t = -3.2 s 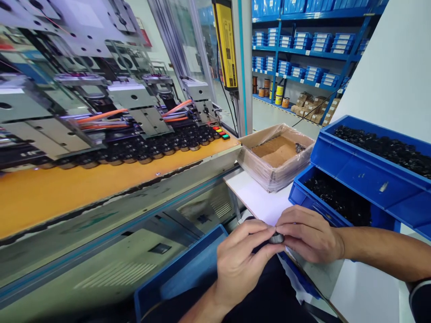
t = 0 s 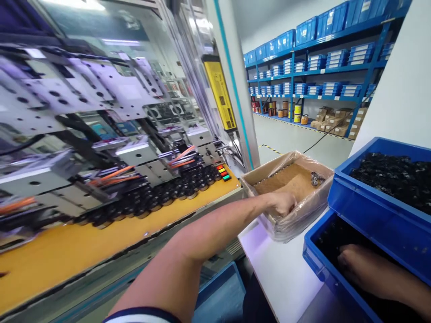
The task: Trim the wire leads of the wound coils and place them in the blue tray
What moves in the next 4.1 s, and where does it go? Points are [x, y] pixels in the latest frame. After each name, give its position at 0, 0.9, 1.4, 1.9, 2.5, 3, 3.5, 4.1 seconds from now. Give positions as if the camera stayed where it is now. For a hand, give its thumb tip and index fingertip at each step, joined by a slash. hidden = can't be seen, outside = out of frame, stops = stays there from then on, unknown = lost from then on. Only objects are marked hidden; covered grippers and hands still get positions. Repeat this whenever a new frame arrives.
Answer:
left hand: [301, 213]/[299, 210] outside outside outside outside outside outside outside
right hand: [350, 270]/[347, 277] outside outside outside outside outside outside outside

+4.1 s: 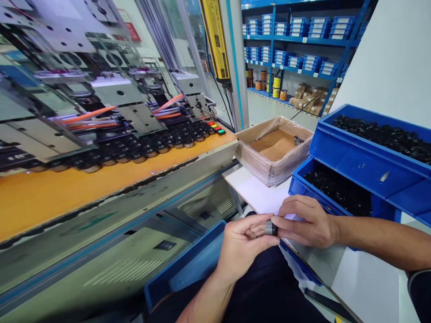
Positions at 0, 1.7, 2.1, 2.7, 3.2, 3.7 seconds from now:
silver metal stator core: [270, 228] [212, 222] [218, 226] [270, 228] [270, 233] [277, 238]
left hand: [281, 243]/[273, 216] [227, 232]/[220, 213] [232, 237]/[225, 214] [279, 239]/[274, 218] [282, 243]/[276, 219] [283, 244]/[280, 232]

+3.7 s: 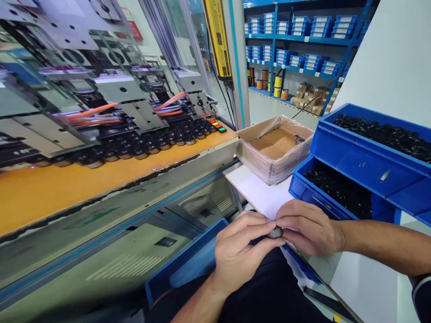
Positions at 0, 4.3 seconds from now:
left hand: [282, 240]/[279, 228] [248, 195]/[248, 184]

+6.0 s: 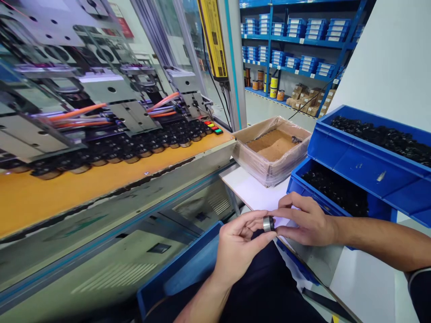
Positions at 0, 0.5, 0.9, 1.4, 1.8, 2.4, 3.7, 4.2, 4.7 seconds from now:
silver metal stator core: [267, 223] [269, 225] [269, 227] [268, 226] [268, 225] [270, 227] [240, 219] [243, 218] [239, 219]
left hand: [275, 235]/[268, 212] [278, 236]/[272, 215] [279, 237]/[273, 216] [278, 236]/[272, 216] [277, 236]/[272, 215] [279, 237]/[275, 217] [252, 229]/[243, 210] [254, 230]/[250, 211] [248, 229]/[244, 210]

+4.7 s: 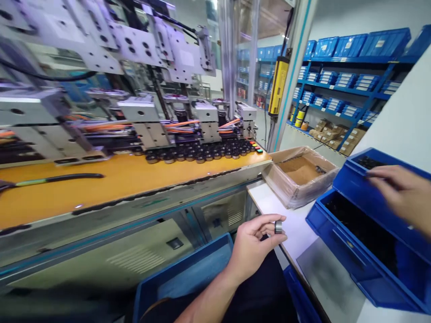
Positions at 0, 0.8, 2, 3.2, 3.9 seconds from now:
silver metal stator core: [278, 227] [300, 236] [309, 249] [306, 240] hidden
black plastic end cap: hidden [307, 236] [310, 246] [307, 236] hidden
left hand: [286, 238]/[283, 221] [307, 249]/[300, 229] [314, 262]/[311, 240] [304, 243]/[304, 234] [191, 163]/[189, 162]

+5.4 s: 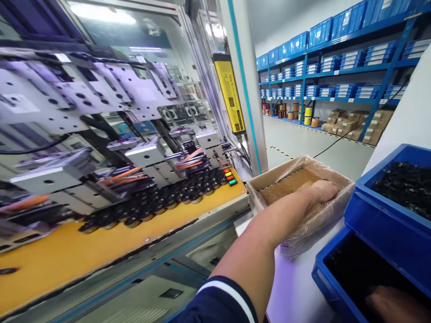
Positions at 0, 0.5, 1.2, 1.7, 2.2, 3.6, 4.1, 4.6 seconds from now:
left hand: [340, 198]/[338, 192] [324, 189]/[325, 186] outside unknown

